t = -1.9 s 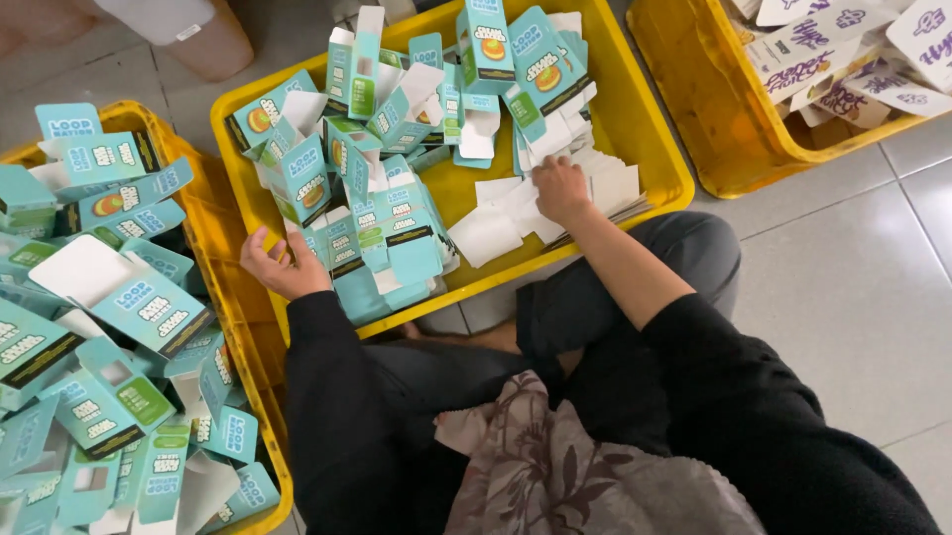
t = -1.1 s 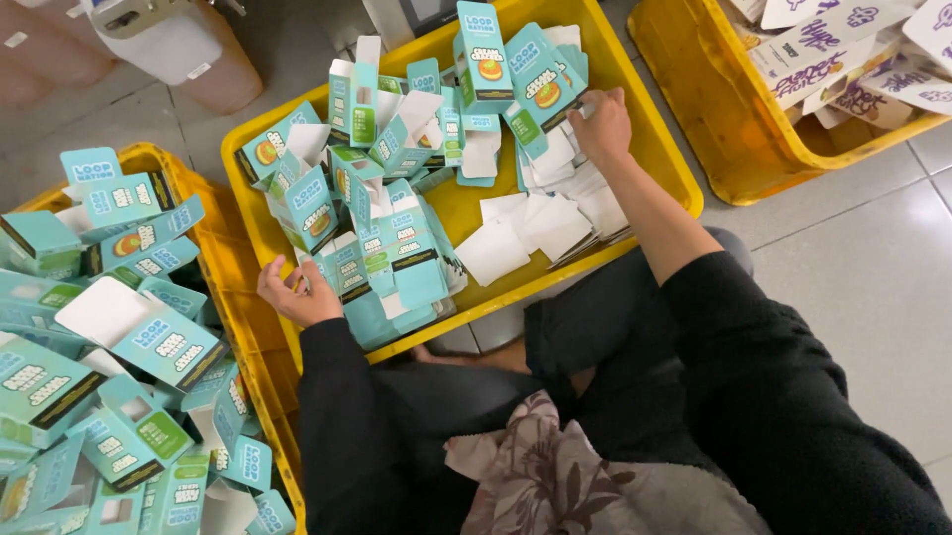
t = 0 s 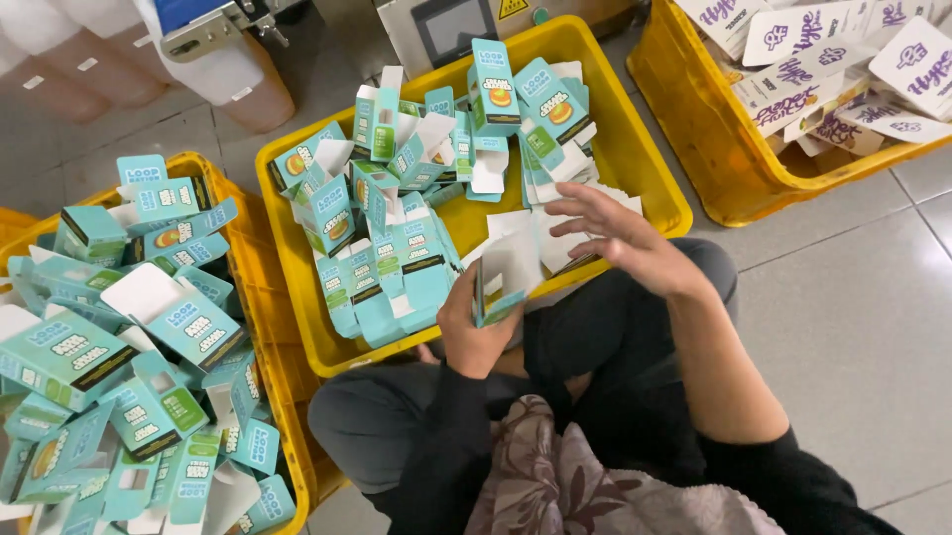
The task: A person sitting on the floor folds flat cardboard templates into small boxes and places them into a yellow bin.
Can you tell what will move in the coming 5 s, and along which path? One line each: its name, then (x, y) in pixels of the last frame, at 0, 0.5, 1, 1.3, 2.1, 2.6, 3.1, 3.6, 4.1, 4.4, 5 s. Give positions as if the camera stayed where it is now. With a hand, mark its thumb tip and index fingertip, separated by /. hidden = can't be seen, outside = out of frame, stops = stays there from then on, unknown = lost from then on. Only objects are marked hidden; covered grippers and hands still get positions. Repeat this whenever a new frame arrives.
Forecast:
teal cream crackers carton: (506, 278) (527, 290) (541, 311) (546, 341) (546, 329) (542, 336) (545, 366) (467, 335) (389, 298) stops
left hand: (523, 298)/(483, 258) (546, 322)/(491, 270) (504, 311)/(475, 260) (524, 328)/(518, 301) (575, 363)/(500, 282) (574, 364)/(488, 284) (565, 400)/(504, 318) (499, 350)/(433, 288) (365, 304)/(398, 269) stops
right hand: (611, 243)/(561, 185) (551, 281)/(583, 213) (569, 298)/(559, 240) (560, 306)/(552, 298) (555, 288)/(547, 280) (562, 301)/(541, 291) (549, 354)/(527, 329) (534, 262)/(524, 237) (540, 243)/(565, 207) (556, 215)/(559, 210) (510, 259)/(508, 255)

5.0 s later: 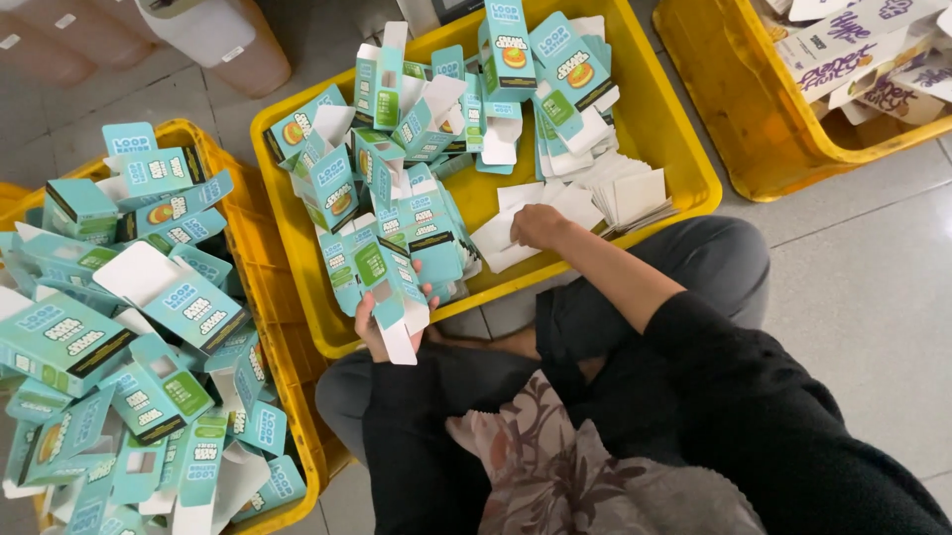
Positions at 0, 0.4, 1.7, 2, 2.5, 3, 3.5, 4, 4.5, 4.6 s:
teal cream crackers carton: (390, 285) (392, 286) (452, 261) (459, 262) (462, 288) (461, 279) (461, 269) (548, 159) (287, 179) (287, 179)
white card insert: (507, 239) (507, 242) (477, 263) (460, 273) hidden hidden hidden hidden hidden hidden
left hand: (364, 292)/(397, 258) (367, 294)/(400, 260) (420, 261)/(448, 251) (427, 254)/(458, 247) (423, 257)/(463, 256) (433, 256)/(471, 255) (422, 253)/(459, 262) (439, 341)/(471, 325) (454, 339)/(479, 320) (458, 338)/(482, 320)
right hand: (519, 241)/(517, 236) (522, 240)/(500, 210) (506, 269)/(479, 249) (479, 284)/(458, 294) (477, 290)/(473, 289) (472, 285)/(480, 303) (476, 330)/(485, 297) (551, 160)/(557, 147) (460, 107)/(467, 102) (519, 150)/(523, 148)

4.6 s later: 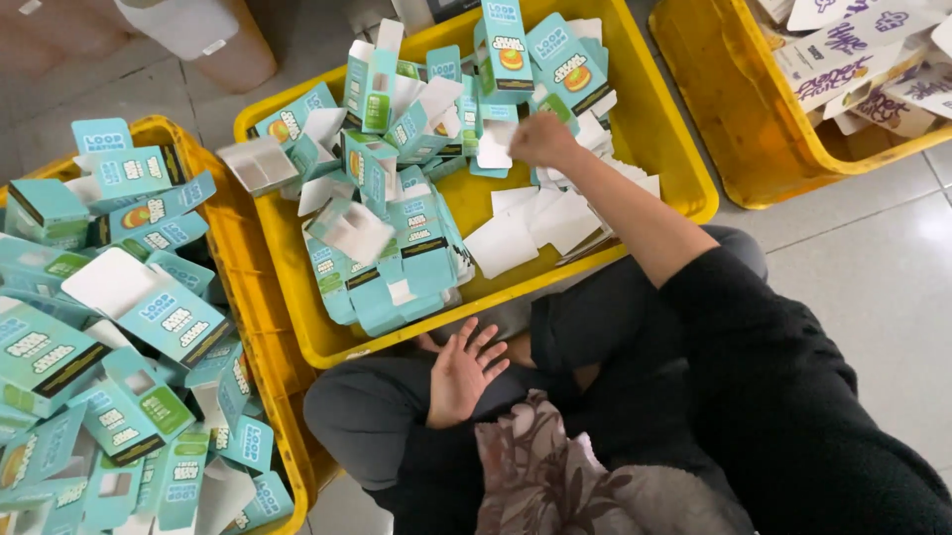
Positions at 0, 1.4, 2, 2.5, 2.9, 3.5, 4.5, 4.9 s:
teal cream crackers carton: (568, 74) (445, 251) (493, 250) (513, 282) (525, 319) (513, 294) (529, 301) (503, 352)
left hand: (454, 338)/(477, 320) (418, 261)/(449, 239) (413, 264)/(491, 246) (527, 291)/(470, 236) (536, 308)/(495, 278) (585, 325)/(448, 251) (568, 330)/(479, 257) (532, 354)/(463, 300)
right hand: (515, 150)/(519, 147) (521, 266)/(514, 249) (525, 270)/(520, 233) (535, 262)/(545, 185) (539, 281)/(538, 267) (533, 273)/(561, 187) (546, 274)/(534, 266) (503, 331)/(500, 311)

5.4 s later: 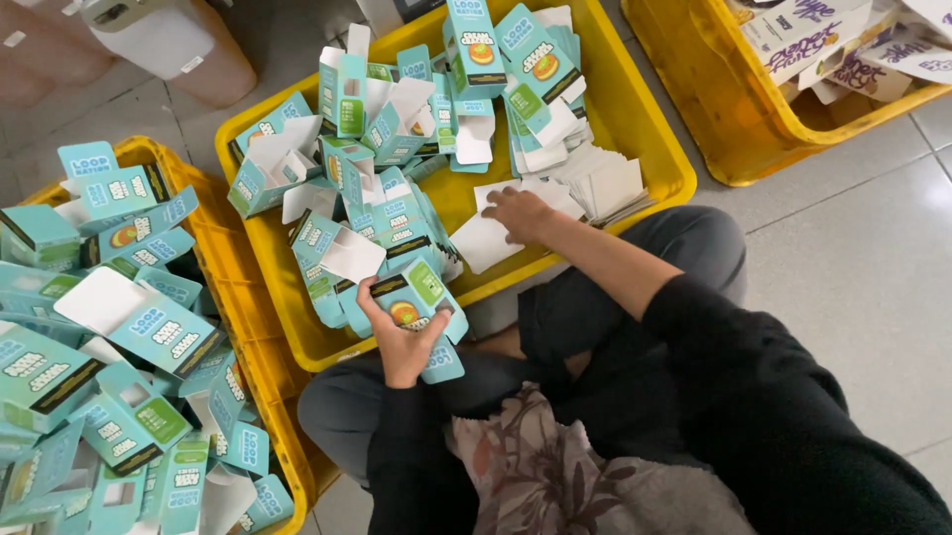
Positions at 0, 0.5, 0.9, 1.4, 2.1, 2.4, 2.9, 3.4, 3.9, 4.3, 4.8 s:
teal cream crackers carton: (418, 305) (390, 313) (397, 309) (401, 314) (400, 310) (399, 313) (397, 309) (395, 310) (396, 308) (420, 298) (424, 301)
white card insert: (485, 238) (474, 228) (487, 210) (483, 182) (493, 235) (492, 237) (490, 241) (489, 239) (490, 220) (485, 200) (439, 302)
left hand: (453, 312)/(377, 274) (367, 317)/(399, 285) (369, 312)/(405, 281) (371, 314)/(411, 283) (371, 312)/(408, 281) (371, 313)/(410, 284) (366, 311)/(411, 281) (369, 311)/(407, 280) (371, 308)/(407, 279) (388, 280)/(422, 274) (400, 294)/(425, 280)
right hand: (511, 237)/(486, 214) (496, 249)/(482, 197) (499, 250)/(499, 216) (508, 174)/(501, 156) (496, 245)/(497, 213) (500, 240)/(491, 210) (498, 237)/(499, 242) (515, 245)/(489, 220) (501, 224)/(492, 223) (506, 210)/(489, 185) (466, 303)/(460, 302)

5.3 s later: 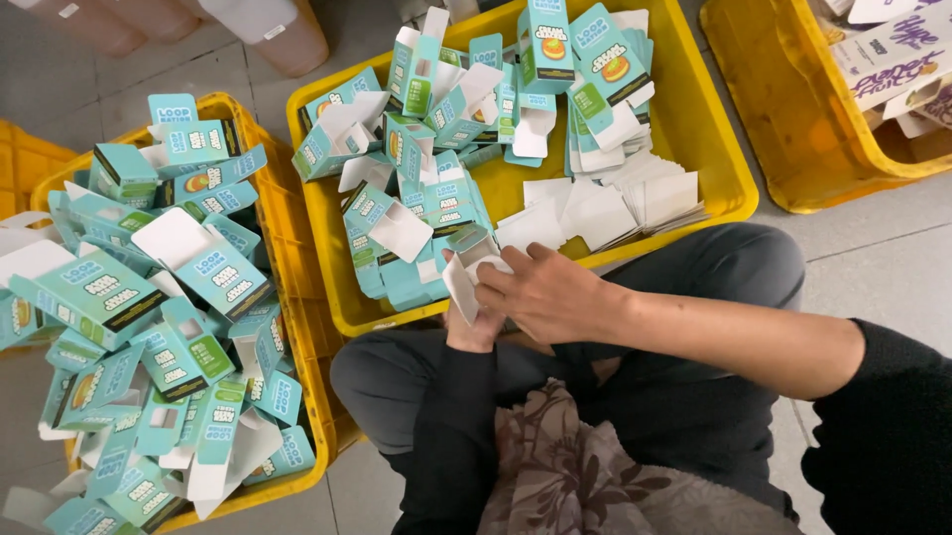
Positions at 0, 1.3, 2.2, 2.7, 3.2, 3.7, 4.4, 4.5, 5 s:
teal cream crackers carton: (472, 267) (429, 257) (344, 186) stops
teal cream crackers carton: (607, 65) (607, 65) (607, 65) (607, 65) (608, 67) (663, 18) (534, 222) (529, 216) (554, 247)
left hand: (443, 266)/(474, 252) (399, 258)/(423, 251) (347, 216)/(305, 218) (343, 232)/(320, 229) (369, 234)/(344, 227) (424, 241)/(396, 226) (536, 226)/(516, 229) (522, 223)/(512, 222) (540, 218)/(500, 203)
right hand: (505, 296)/(494, 285) (537, 269)/(520, 263) (609, 216)/(605, 205) (628, 147)/(633, 140) (634, 99)/(659, 83) (688, 77)/(686, 84) (588, 222)/(570, 211) (567, 240)/(565, 207) (582, 250)/(561, 198)

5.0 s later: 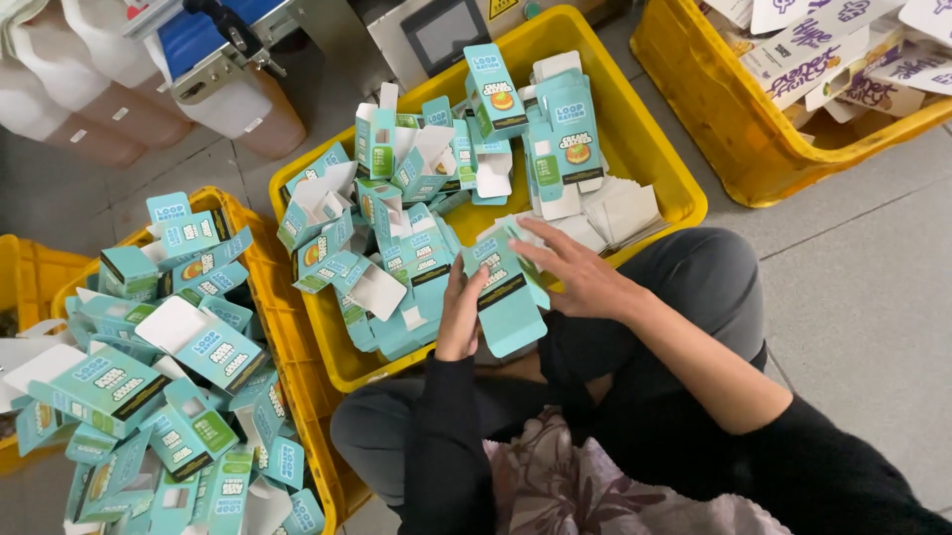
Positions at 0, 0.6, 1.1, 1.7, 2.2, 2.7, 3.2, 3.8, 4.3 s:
teal cream crackers carton: (503, 285) (520, 285) (528, 303) (520, 300) (515, 297) (516, 297) (517, 298) (497, 295) (498, 303)
left hand: (494, 258)/(463, 248) (522, 281)/(471, 235) (528, 294)/(501, 263) (553, 303)/(492, 248) (551, 301)/(469, 247) (550, 306)/(471, 246) (548, 309)/(461, 250) (533, 304)/(448, 242) (530, 314)/(455, 246)
right hand: (543, 282)/(509, 238) (527, 265)/(521, 215) (529, 272)/(528, 255) (524, 276)/(531, 257) (521, 276)/(543, 238) (526, 249)/(518, 243) (525, 255)/(515, 249) (505, 285)/(489, 252) (497, 290)/(477, 269)

